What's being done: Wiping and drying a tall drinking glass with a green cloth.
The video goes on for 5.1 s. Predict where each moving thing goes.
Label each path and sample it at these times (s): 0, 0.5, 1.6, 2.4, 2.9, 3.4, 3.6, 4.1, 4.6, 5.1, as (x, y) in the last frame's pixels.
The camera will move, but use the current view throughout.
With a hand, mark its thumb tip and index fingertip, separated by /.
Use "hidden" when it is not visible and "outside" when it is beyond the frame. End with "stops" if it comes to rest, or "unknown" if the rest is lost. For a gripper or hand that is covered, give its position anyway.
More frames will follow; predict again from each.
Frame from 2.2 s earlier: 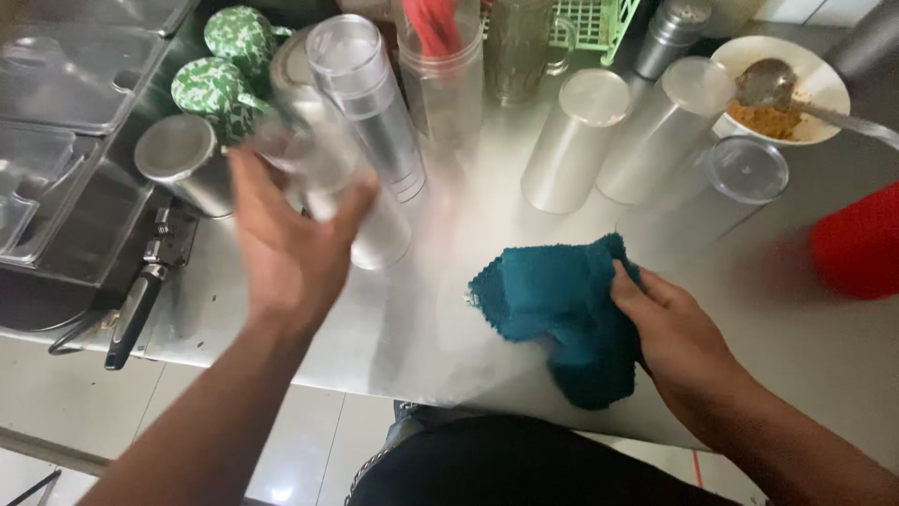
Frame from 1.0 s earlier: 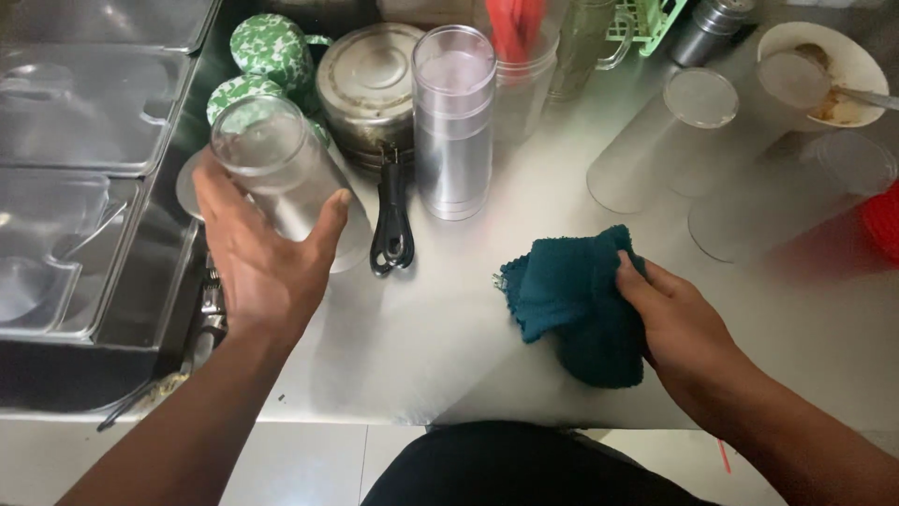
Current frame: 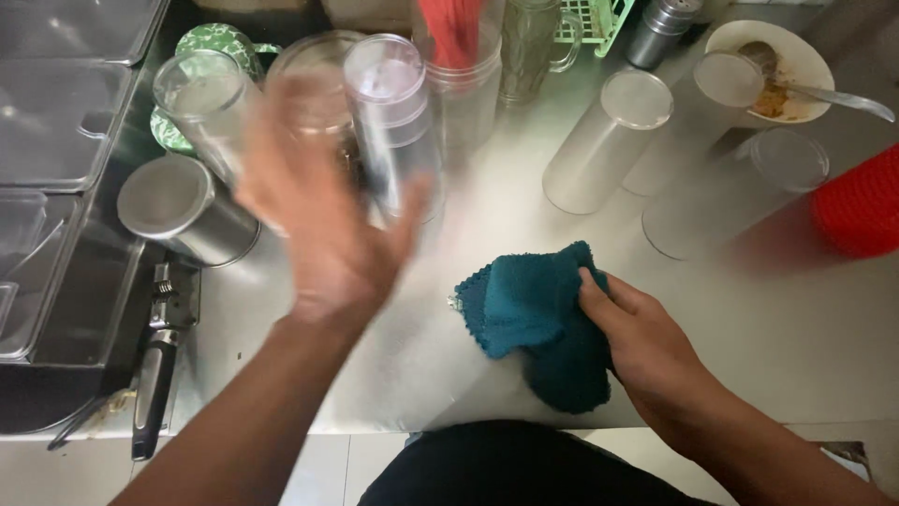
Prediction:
teal green cloth: (542, 318) (559, 321) (628, 314) (620, 284) (626, 293) (614, 275) (601, 327) (601, 303) (613, 335) (616, 296)
tall clear drinking glass: (607, 141) (607, 141) (550, 221) (586, 251) (562, 248) (516, 272) (511, 296) (508, 305) (545, 316) (569, 295)
left hand: (396, 175)/(275, 110) (475, 252)/(426, 152) (546, 245)/(480, 192) (574, 263)/(496, 227) (551, 283)/(510, 226) (507, 274)/(500, 274) (515, 344)/(507, 254) (487, 257)/(494, 294) (547, 338)/(519, 266) (545, 315)/(496, 263)
right hand: (584, 269)/(562, 283) (605, 271)/(584, 284) (677, 260)/(629, 283) (644, 219)/(606, 252) (658, 212)/(627, 252) (630, 221)/(608, 245) (625, 247)/(619, 284) (602, 240)/(591, 265) (621, 258)/(604, 292) (627, 231)/(590, 270)

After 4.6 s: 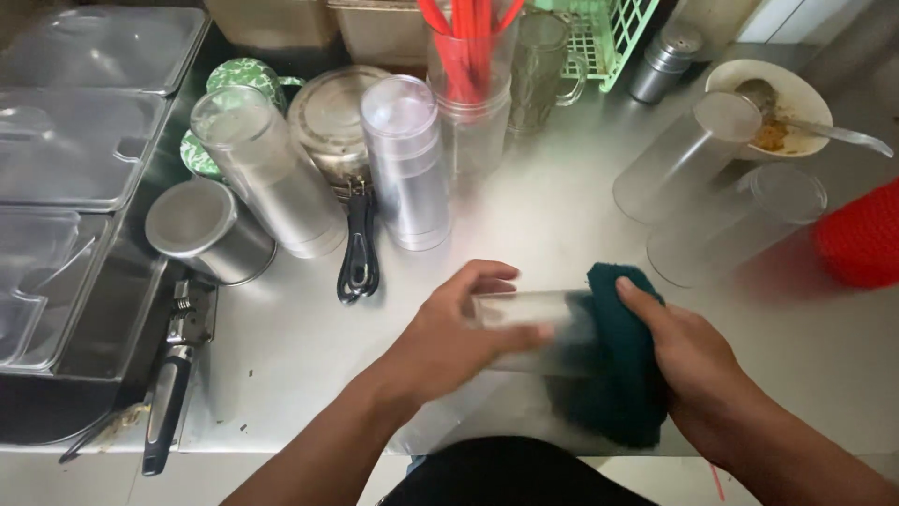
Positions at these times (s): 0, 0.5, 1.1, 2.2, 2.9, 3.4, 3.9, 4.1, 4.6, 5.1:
teal green cloth: (618, 354) (621, 315) (603, 304) (599, 327) (581, 316) (577, 313) (591, 340) (596, 337) (618, 350) (620, 363)
tall clear drinking glass: (541, 330) (546, 306) (521, 296) (518, 303) (487, 298) (494, 300) (508, 318) (524, 312) (551, 333) (564, 349)
left hand: (547, 352)/(524, 280) (546, 330)/(503, 276) (483, 255)/(466, 298) (494, 351)/(478, 265) (463, 336)/(452, 270) (456, 268)/(455, 291) (500, 315)/(475, 273) (491, 279)/(484, 294) (550, 349)/(511, 289) (565, 394)/(533, 320)
right hand: (628, 277)/(612, 310) (634, 250)/(597, 287) (606, 272)/(575, 280) (612, 253)/(583, 296) (598, 248)/(564, 288) (583, 264)/(566, 305) (613, 275)/(582, 309) (613, 280)/(585, 315) (633, 293)/(606, 330) (627, 295)/(605, 335)

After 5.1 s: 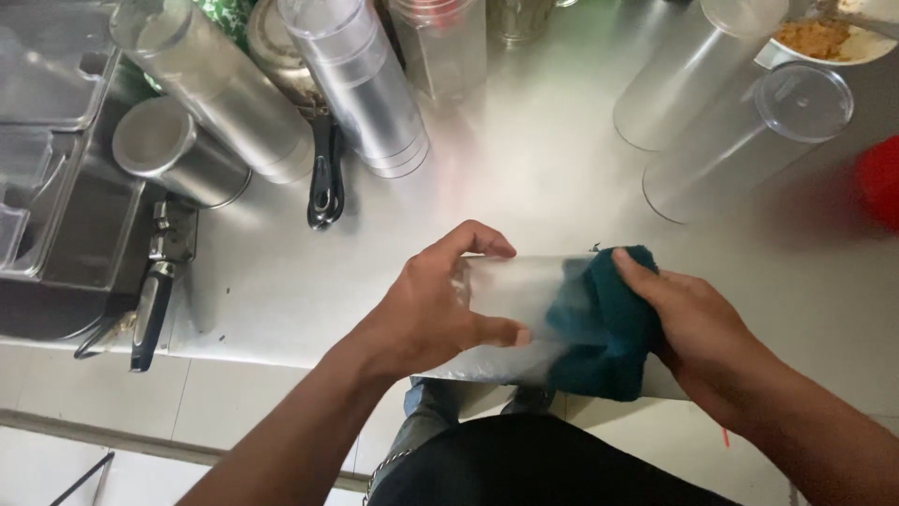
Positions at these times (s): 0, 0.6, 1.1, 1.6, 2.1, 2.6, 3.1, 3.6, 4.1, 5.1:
teal green cloth: (607, 323) (597, 320) (582, 288) (562, 259) (570, 316) (589, 306) (584, 308) (570, 275) (579, 276) (593, 170)
tall clear drinking glass: (534, 299) (513, 300) (502, 267) (479, 238) (454, 270) (481, 267) (491, 268) (491, 223) (488, 229) (482, 226)
left hand: (524, 346)/(509, 266) (508, 333)/(485, 263) (461, 233)/(458, 268) (449, 217)/(446, 210) (411, 315)/(447, 227) (471, 323)/(492, 218) (468, 316)/(481, 222) (515, 245)/(469, 223) (511, 259)/(466, 205) (510, 248)/(428, 187)
right hand: (624, 250)/(598, 293) (608, 241)/(586, 290) (600, 228)/(579, 269) (585, 203)/(564, 237) (591, 222)/(570, 261) (625, 221)/(595, 257) (607, 220)/(587, 277) (606, 205)/(563, 244) (591, 233)/(578, 258) (641, 137)/(615, 164)

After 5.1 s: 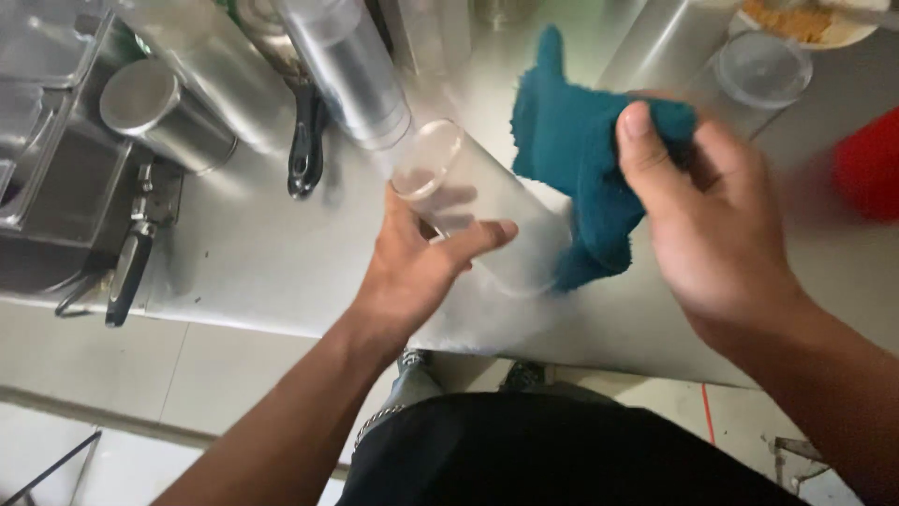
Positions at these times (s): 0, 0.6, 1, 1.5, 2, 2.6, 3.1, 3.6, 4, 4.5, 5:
teal green cloth: (590, 155) (522, 184) (523, 178) (534, 162) (517, 161) (545, 176) (604, 199) (566, 181) (563, 173) (484, 159) (491, 179)
tall clear drinking glass: (480, 208) (491, 226) (481, 227) (466, 224) (469, 263) (493, 251) (544, 256) (524, 282) (508, 267) (441, 260) (434, 261)
left hand: (504, 227)/(432, 168) (503, 263)/(497, 165) (466, 255)/(501, 178) (450, 239)/(482, 144) (464, 293)/(476, 160) (510, 296)/(512, 190) (559, 310)/(521, 194) (544, 333)/(520, 252) (516, 324)/(516, 225) (433, 316)/(474, 235) (408, 313)/(451, 238)
right hand: (637, 120)/(613, 151) (487, 187)/(539, 105) (482, 164)/(519, 153) (517, 126)/(552, 148) (486, 162)/(532, 144) (498, 200)/(538, 151) (559, 198)/(577, 186) (531, 200)/(542, 171) (523, 184)/(550, 164) (452, 182)/(493, 146) (457, 194)/(512, 165)

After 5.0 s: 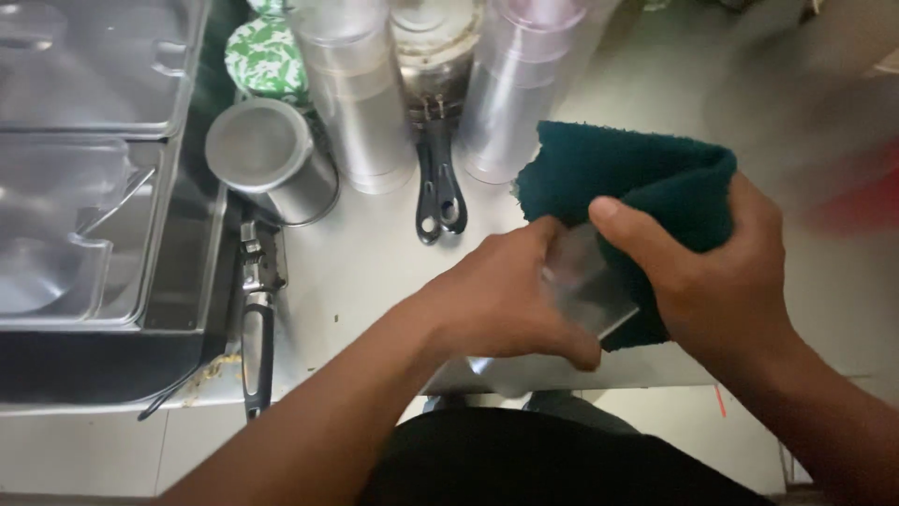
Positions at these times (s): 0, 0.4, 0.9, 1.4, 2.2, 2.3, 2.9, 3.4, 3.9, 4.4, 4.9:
teal green cloth: (632, 194) (623, 262) (642, 242) (708, 225) (725, 211) (727, 212) (707, 154) (728, 193) (699, 279) (690, 262) (710, 228)
tall clear drinking glass: (576, 288) (581, 279) (598, 268) (660, 281) (675, 269) (675, 282) (687, 286) (649, 247) (714, 164) (699, 173) (693, 155)
left hand: (583, 351)/(564, 257) (564, 347)/(543, 254) (603, 345)/(561, 251) (686, 354)/(620, 256) (720, 329)/(637, 231) (723, 332)/(630, 245) (758, 318)/(654, 259) (697, 292)/(607, 182) (793, 158)/(652, 77) (788, 159)/(638, 82) (748, 108)/(642, 82)
right hand: (603, 216)/(642, 176) (595, 208)/(600, 206) (602, 193)/(619, 192) (691, 199)/(683, 198) (704, 182)/(681, 181) (712, 185)/(678, 176) (722, 175)/(714, 144) (747, 129)/(678, 133) (837, 128)/(695, 120) (815, 114)/(698, 118) (793, 89)/(699, 96)

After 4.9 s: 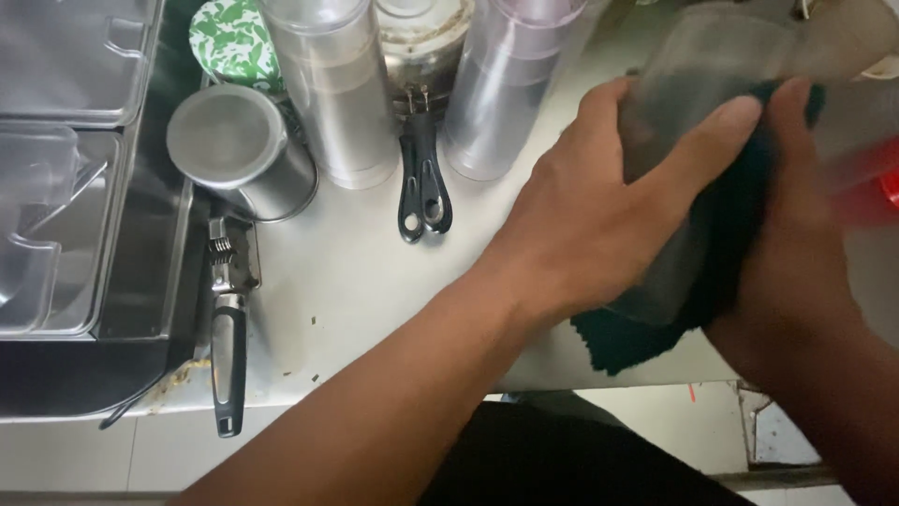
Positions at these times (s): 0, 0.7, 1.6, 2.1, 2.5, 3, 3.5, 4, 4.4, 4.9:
teal green cloth: (702, 239) (681, 261) (785, 252) (751, 289) (759, 249) (750, 286) (720, 280) (723, 226) (690, 262) (688, 191)
tall clear drinking glass: (688, 166) (658, 159) (744, 223) (726, 205) (692, 244) (711, 233) (674, 249) (669, 242) (674, 210) (650, 182)
left hand: (750, 119)/(636, 90) (687, 109)/(587, 99) (836, 199)/(657, 160) (821, 175)/(639, 114) (763, 235)/(626, 169) (794, 217)/(642, 135) (731, 224)/(616, 148) (733, 230)/(612, 143) (769, 160)/(631, 110) (720, 90)/(607, 68)
right hand: (791, 102)/(692, 106) (732, 144)/(639, 156) (879, 148)/(714, 147) (824, 189)/(678, 181) (837, 152)/(680, 156) (838, 176)/(675, 179) (817, 164)/(669, 157) (840, 119)/(678, 127) (826, 111)/(682, 121) (827, 29)/(671, 57)

